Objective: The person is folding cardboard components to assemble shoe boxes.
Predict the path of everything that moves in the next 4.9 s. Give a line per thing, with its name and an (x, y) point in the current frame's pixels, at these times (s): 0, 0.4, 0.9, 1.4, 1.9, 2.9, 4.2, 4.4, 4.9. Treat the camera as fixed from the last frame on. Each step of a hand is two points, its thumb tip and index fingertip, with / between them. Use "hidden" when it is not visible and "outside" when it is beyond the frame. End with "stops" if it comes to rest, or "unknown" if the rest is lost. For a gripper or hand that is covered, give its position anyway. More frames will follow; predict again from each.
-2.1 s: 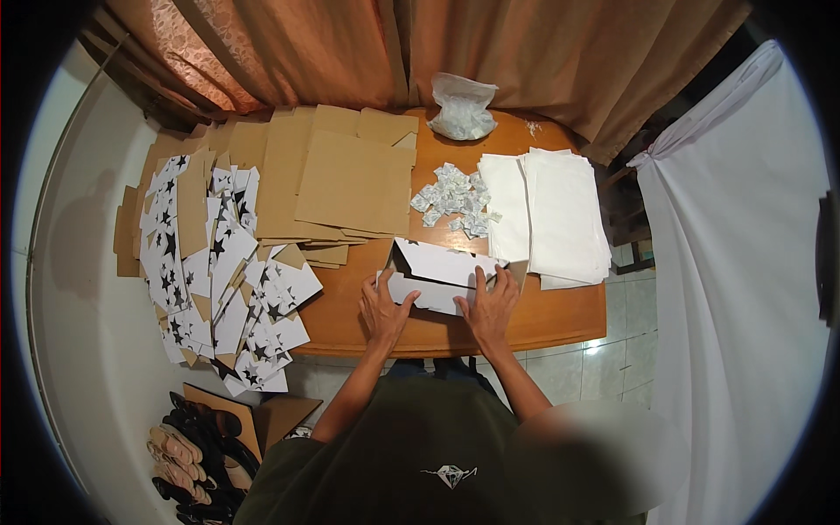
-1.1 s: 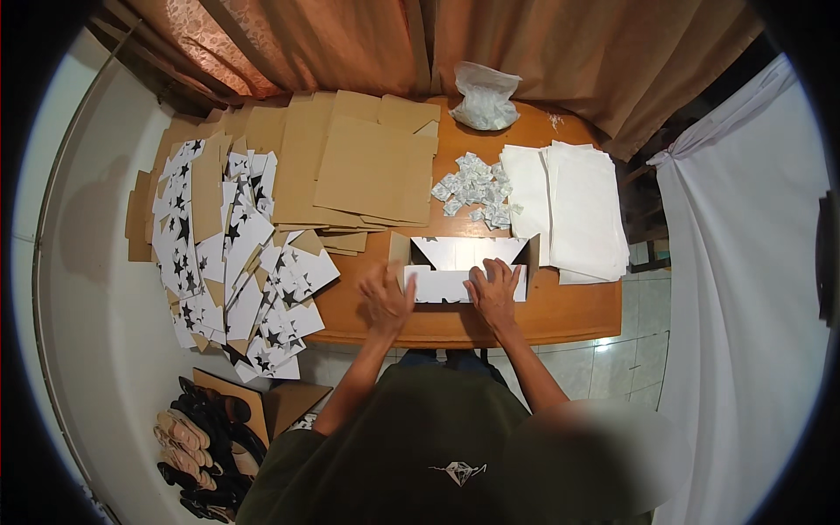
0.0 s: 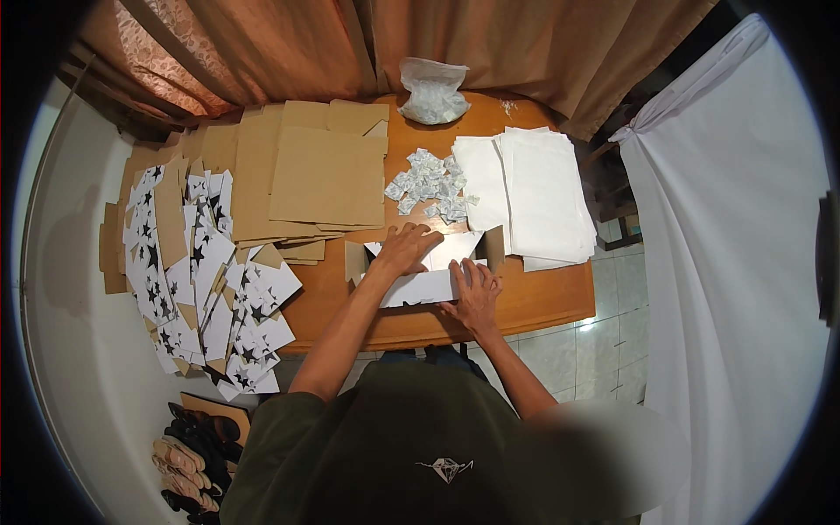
left hand: (424, 268)/(439, 237) (419, 274)/(439, 244) (421, 278)/(435, 253) (427, 307)/(433, 271) (420, 302)/(431, 271) (424, 301)/(427, 269) (407, 300)/(391, 267) (407, 300)/(391, 266) (393, 274)/(363, 252)
right hand: (443, 306)/(455, 265) (445, 306)/(455, 273) (444, 304)/(458, 277) (445, 303)/(456, 271) (487, 268)/(512, 247) (456, 277)/(459, 254) (456, 254)/(468, 235) (455, 255)/(469, 231) (479, 252)/(489, 236)

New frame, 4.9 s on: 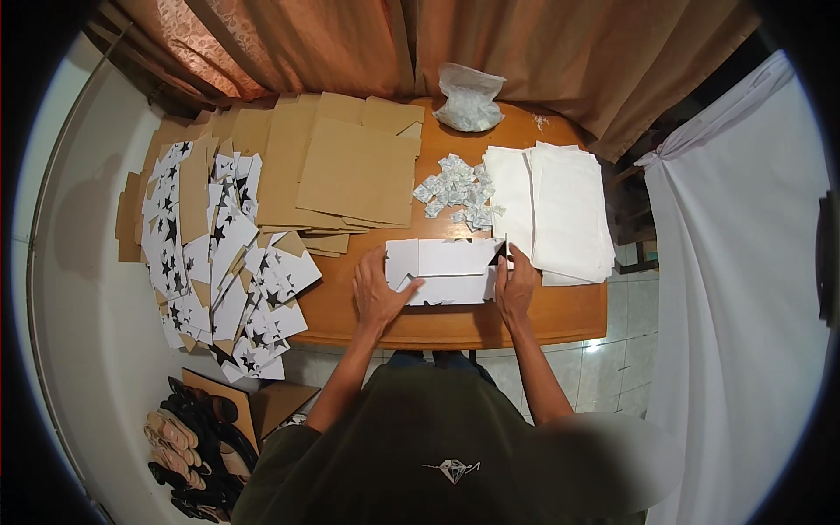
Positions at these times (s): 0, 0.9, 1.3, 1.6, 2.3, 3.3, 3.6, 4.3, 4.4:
left hand: (413, 275)/(385, 249) (411, 272)/(413, 260) (425, 276)/(430, 260) (433, 282)/(431, 265) (435, 286)/(435, 263) (432, 283)/(438, 263) (429, 302)/(434, 268) (436, 308)/(446, 272) (435, 308)/(445, 273)
right hand: (500, 261)/(511, 247) (449, 293)/(463, 275) (446, 299)/(463, 272) (449, 304)/(464, 274) (455, 296)/(462, 267) (489, 265)/(492, 250) (480, 277)/(485, 263) (469, 275)/(482, 247) (469, 276)/(482, 248)

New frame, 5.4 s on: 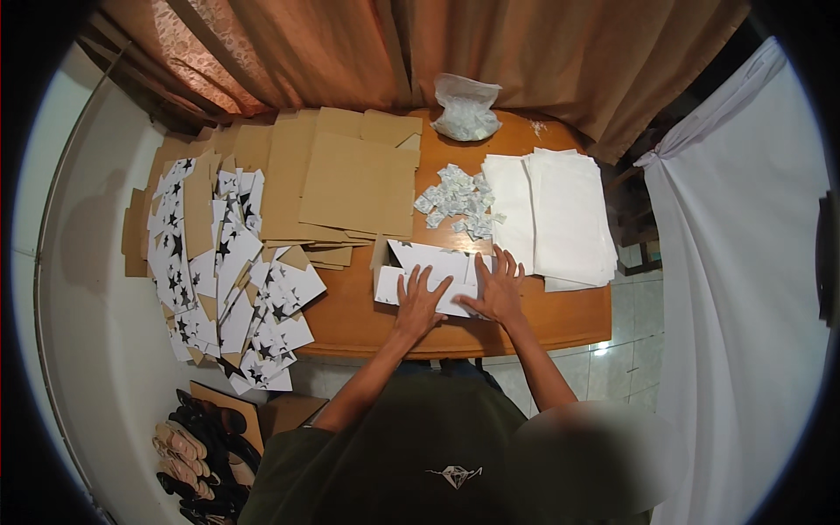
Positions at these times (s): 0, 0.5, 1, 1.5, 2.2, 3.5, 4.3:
white shoe box with black stars: (437, 278) (431, 280) (436, 281) (440, 281) (444, 280) (455, 226) (442, 267)
left hand: (444, 320)/(450, 280) (368, 279)/(365, 270) (410, 279)/(401, 254) (413, 275)/(418, 249) (417, 283)/(418, 252) (342, 259)/(348, 221) (398, 301)/(381, 276)
right hand: (461, 298)/(481, 258) (460, 312)/(478, 258) (418, 303)/(427, 278) (419, 304)/(427, 283) (421, 304)/(429, 285) (536, 250)/(548, 230) (497, 295)/(505, 281)

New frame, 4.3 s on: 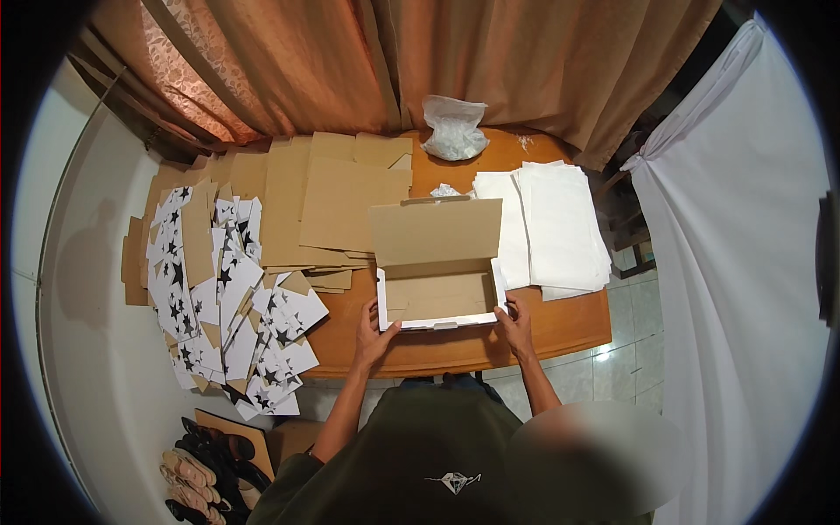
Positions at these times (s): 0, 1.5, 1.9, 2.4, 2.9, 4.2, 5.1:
white shoe box with black stars: (440, 285) (432, 290) (435, 240) stops
white tissue paper sheet: (563, 227) (563, 227) (563, 227) (563, 227) (560, 232) (543, 256) (419, 292)
left hand: (399, 322)/(380, 298) (379, 308)/(374, 300) (460, 285)/(457, 270) (530, 266)/(524, 257) (525, 254)/(515, 244) (512, 255)/(490, 238) (357, 290)/(353, 280)
right hand: (495, 308)/(502, 294) (489, 304)/(497, 293) (525, 298)/(538, 287) (569, 278)/(579, 270) (576, 261)/(584, 252) (572, 257)/(571, 248) (492, 281)/(499, 264)

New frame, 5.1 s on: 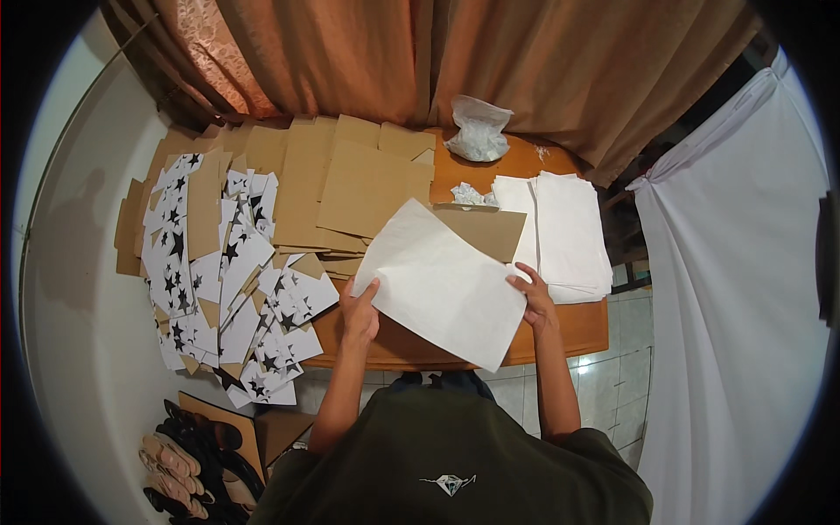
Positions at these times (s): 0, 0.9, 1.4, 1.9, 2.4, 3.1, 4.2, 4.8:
white shoe box with black stars: (488, 236) (488, 236) (488, 236) (488, 236) (488, 236) (488, 236) (470, 260) (472, 262)
white tissue paper sheet: (440, 285) (465, 295) (464, 285) (468, 282) (456, 286) (451, 296) (448, 303) (449, 304)
left hand: (375, 278)/(370, 268) (389, 292)/(382, 282) (385, 282)/(379, 280) (388, 279)/(386, 270) (389, 285)/(389, 276) (441, 308)/(441, 277) (418, 307)/(425, 291) (413, 312)/(427, 282)
right hand: (507, 280)/(513, 265) (525, 273)/(540, 256) (540, 268)/(541, 262) (542, 262)/(543, 255) (517, 272)/(519, 260) (458, 303)/(463, 280) (471, 305)/(462, 292) (473, 305)/(465, 281)

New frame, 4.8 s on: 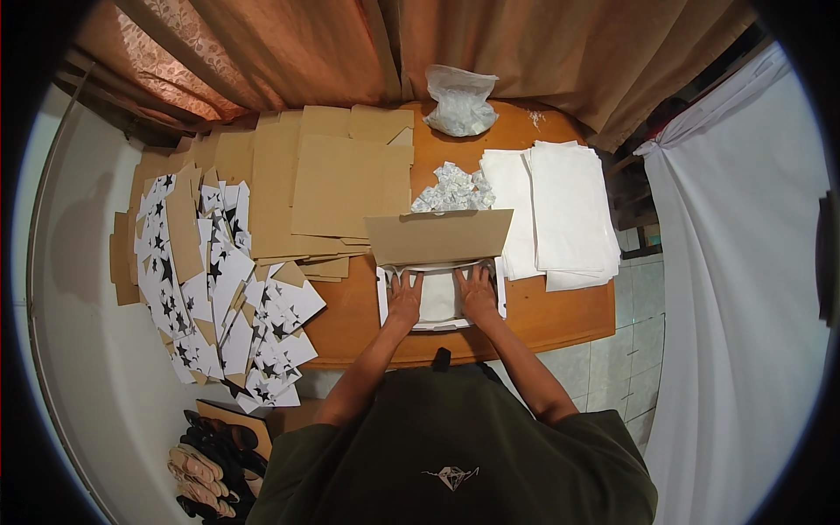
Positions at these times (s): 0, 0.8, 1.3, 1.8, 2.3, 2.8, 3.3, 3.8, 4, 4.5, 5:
white shoe box with black stars: (441, 278) (435, 283) (433, 285) (435, 283) (433, 282) (421, 280) (385, 288) (372, 291) (374, 295) (376, 292) (369, 296)
white tissue paper sheet: (440, 297) (437, 298) (436, 302) (436, 299) (435, 289) (422, 288) (392, 295) (381, 297) stops
left hand: (405, 305)/(417, 273) (403, 303)/(413, 276) (405, 308)/(413, 283) (414, 300)/(413, 290) (432, 309)/(417, 313) (416, 311)/(399, 305) (397, 316)/(377, 315) (389, 316)/(382, 322) (392, 318)/(388, 326) (396, 316)/(378, 317) (393, 299)/(387, 294)
right hand: (467, 292)/(458, 268) (465, 291)/(458, 270) (461, 294)/(451, 274) (456, 297)/(452, 291) (437, 308)/(448, 302) (422, 308)/(434, 296) (404, 315)/(409, 295) (393, 315)/(404, 297) (396, 316)/(410, 301) (401, 312)/(409, 295) (410, 295)/(406, 283)

